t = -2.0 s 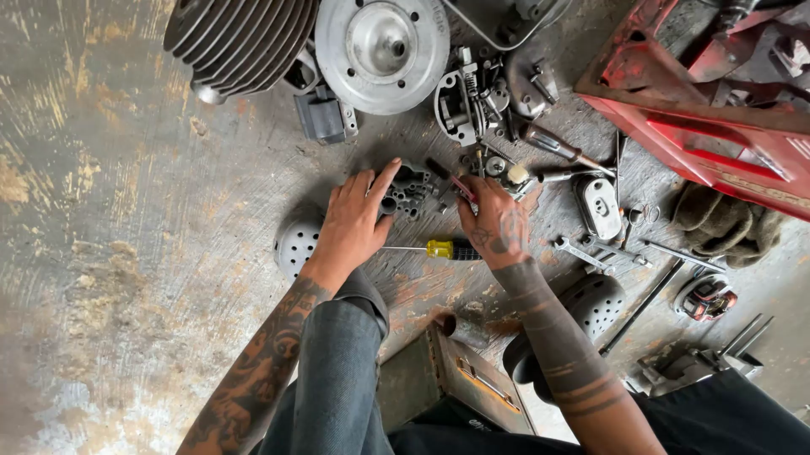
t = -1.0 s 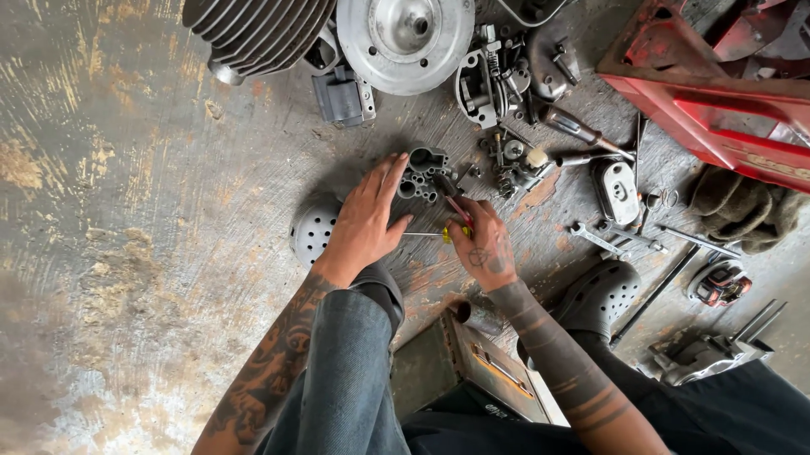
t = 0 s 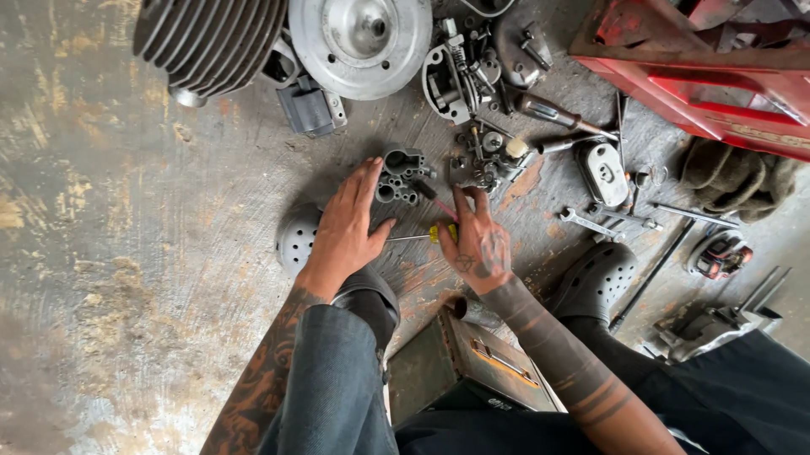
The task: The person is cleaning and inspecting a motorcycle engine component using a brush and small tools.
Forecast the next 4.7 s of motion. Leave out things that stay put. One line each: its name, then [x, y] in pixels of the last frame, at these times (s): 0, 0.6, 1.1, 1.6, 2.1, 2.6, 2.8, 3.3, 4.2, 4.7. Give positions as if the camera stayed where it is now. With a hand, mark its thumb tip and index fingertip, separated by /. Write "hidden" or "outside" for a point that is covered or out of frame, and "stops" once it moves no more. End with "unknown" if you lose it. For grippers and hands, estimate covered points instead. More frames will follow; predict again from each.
red-handled brush: [445, 210] [441, 224] [455, 221] [448, 254] [461, 256] [471, 216] [450, 200] [439, 188] stops
yellow and black screwdriver: [440, 234] [436, 235] [436, 242] [433, 270] [460, 264] [491, 236] hidden hidden [505, 250] [505, 250]
left hand: [392, 220]/[381, 157] [386, 223]/[374, 160] [384, 220]/[372, 159] [392, 205]/[403, 140] [389, 205]/[394, 139] [392, 206]/[387, 137] [403, 210]/[383, 136] [401, 197]/[388, 142] [399, 198]/[385, 143] [397, 195]/[380, 143]
right hand: [443, 225]/[456, 183] [437, 238]/[444, 211] [450, 229]/[451, 205] [442, 276]/[443, 248] [467, 287]/[472, 258] [479, 231]/[473, 211] [465, 216]/[455, 190] [453, 198]/[442, 191] [457, 197]/[438, 182] [460, 198]/[449, 189]

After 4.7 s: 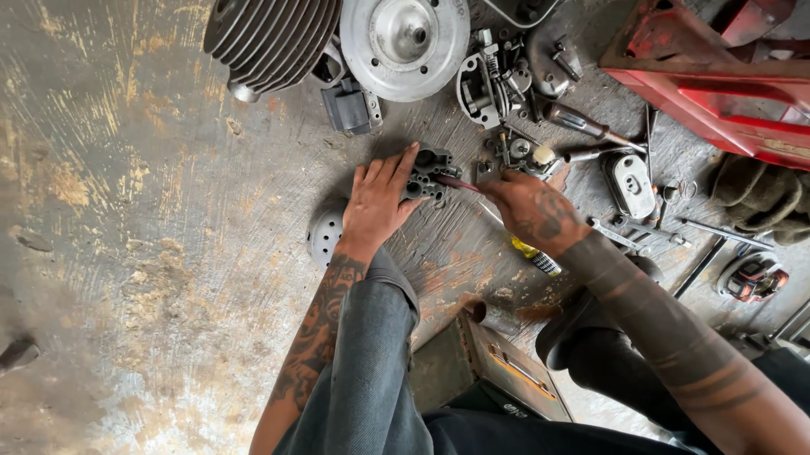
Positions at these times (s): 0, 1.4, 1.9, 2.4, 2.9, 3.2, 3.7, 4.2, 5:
grey metal carburetor body: [429, 176] [422, 192] outside hidden hidden hidden hidden hidden hidden
red-handled brush: [470, 187] [589, 262] outside hidden hidden hidden hidden hidden hidden
left hand: [428, 193]/[416, 142] [424, 213]/[424, 158] unknown
right hand: [489, 198]/[478, 190] [617, 285]/[599, 263] outside unknown

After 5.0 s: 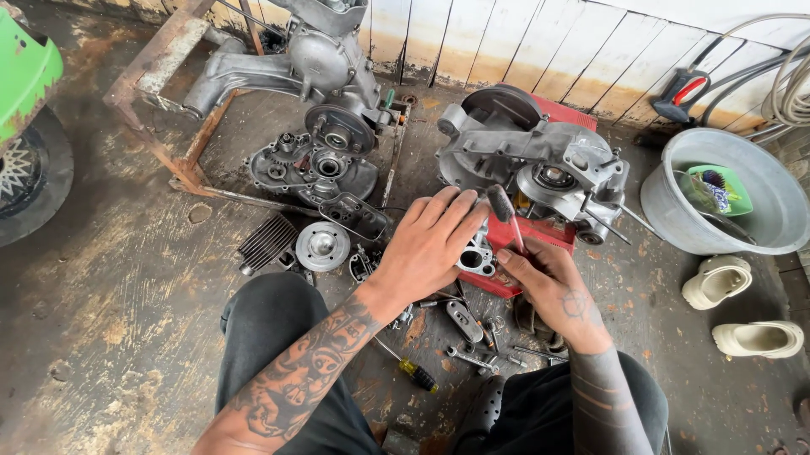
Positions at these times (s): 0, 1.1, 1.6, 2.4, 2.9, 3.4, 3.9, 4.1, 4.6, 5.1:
red-handled brush: [516, 235] [522, 248] [511, 250] [514, 250] [510, 251] [513, 248] [512, 254] [517, 250] [514, 255] [514, 257]
right hand: [498, 252]/[504, 276] [485, 270]/[494, 264] [496, 260]/[495, 283] [487, 271]/[490, 282] [493, 257]/[492, 283] [484, 272]/[490, 272] [496, 265]/[498, 283] [485, 280]/[493, 273] [495, 267]/[495, 284] [496, 265]/[493, 287]

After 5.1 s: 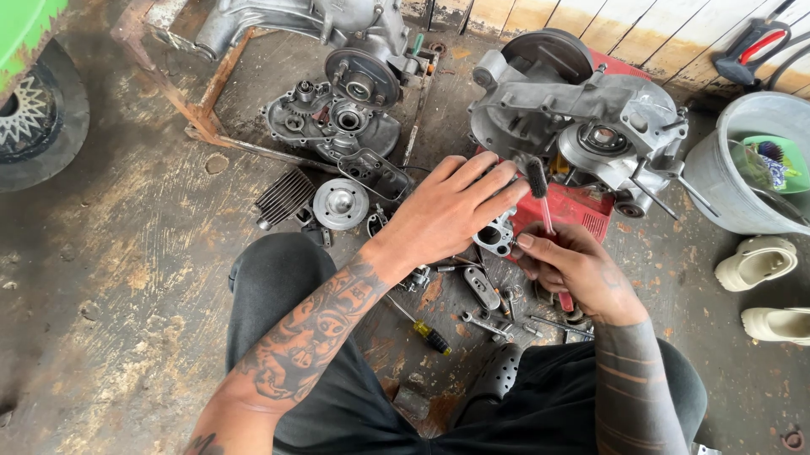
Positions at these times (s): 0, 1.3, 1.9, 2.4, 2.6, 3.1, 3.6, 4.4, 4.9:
right hand: [528, 235]/[522, 258] [530, 242]/[525, 263] [532, 240]/[528, 264] [523, 259]/[525, 254] [534, 240]/[529, 262] [524, 266]/[521, 254] [525, 262]/[525, 263] [519, 269]/[526, 250] [522, 253]/[526, 247]

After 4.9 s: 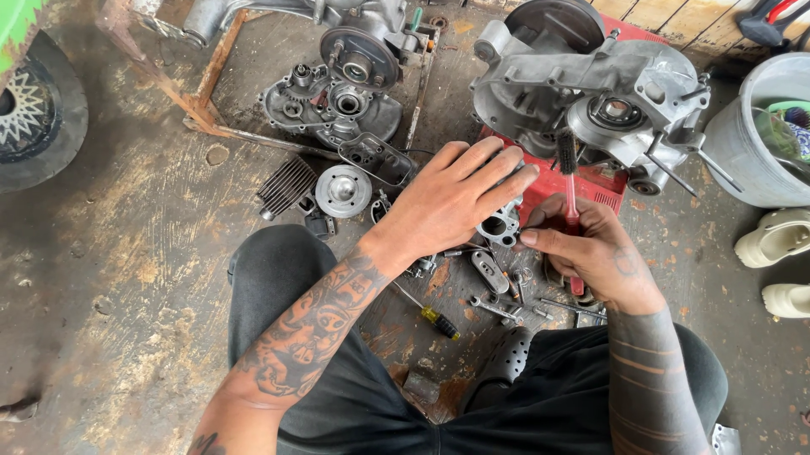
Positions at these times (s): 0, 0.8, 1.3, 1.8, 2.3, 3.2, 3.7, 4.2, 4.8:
grey metal carburetor body: [499, 210] [415, 169] [374, 167] [378, 160] [430, 163] [595, 198] [566, 190] [576, 188] [474, 118]
red-handled brush: [571, 207] [478, 211] hidden hidden hidden [664, 178] [641, 189] [635, 193] [526, 210]
left hand: [471, 192]/[531, 166] [399, 182]/[425, 121] [371, 162]/[374, 123] [378, 148]/[374, 114] [430, 166]/[436, 110] [562, 245]/[576, 125] [540, 132]/[579, 149] [551, 130]/[575, 141] [406, 78]/[482, 62]
right hand: [528, 239]/[532, 232] [463, 241]/[466, 239] [415, 234]/[415, 225] [406, 229]/[402, 222] [456, 204]/[449, 193] [632, 218]/[614, 169] [555, 237]/[590, 164] [551, 240]/[615, 150] [537, 233]/[528, 222]

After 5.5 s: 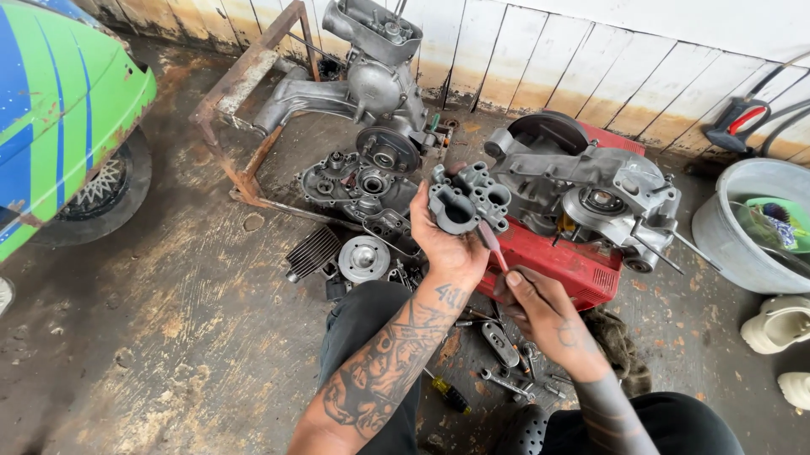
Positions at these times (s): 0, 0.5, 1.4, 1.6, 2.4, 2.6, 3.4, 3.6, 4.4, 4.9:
grey metal carburetor body: [467, 198] [459, 206] [447, 205] [468, 213] [476, 209] [468, 204] [472, 208] [479, 212] [486, 215] [484, 227]
red-handled brush: [504, 267] [501, 282] [494, 289] [499, 283] [526, 282] [530, 278] [525, 277] [528, 283] [579, 262] [560, 289]
left hand: [424, 185]/[458, 168] [418, 186]/[458, 167] [405, 178]/[449, 163] [422, 187]/[472, 172] [432, 182]/[479, 169] [422, 183]/[464, 165] [427, 189]/[471, 170] [432, 191]/[484, 170] [444, 189]/[481, 179] [453, 185]/[495, 193]
right hand: [512, 277]/[495, 298] [511, 294]/[501, 318] [505, 300]/[492, 317] [506, 293]/[493, 309] [536, 291]/[523, 302] [541, 289]/[540, 318] [538, 288]/[530, 300] [540, 291]/[526, 295] [591, 277]/[585, 266] [560, 289]/[553, 285]

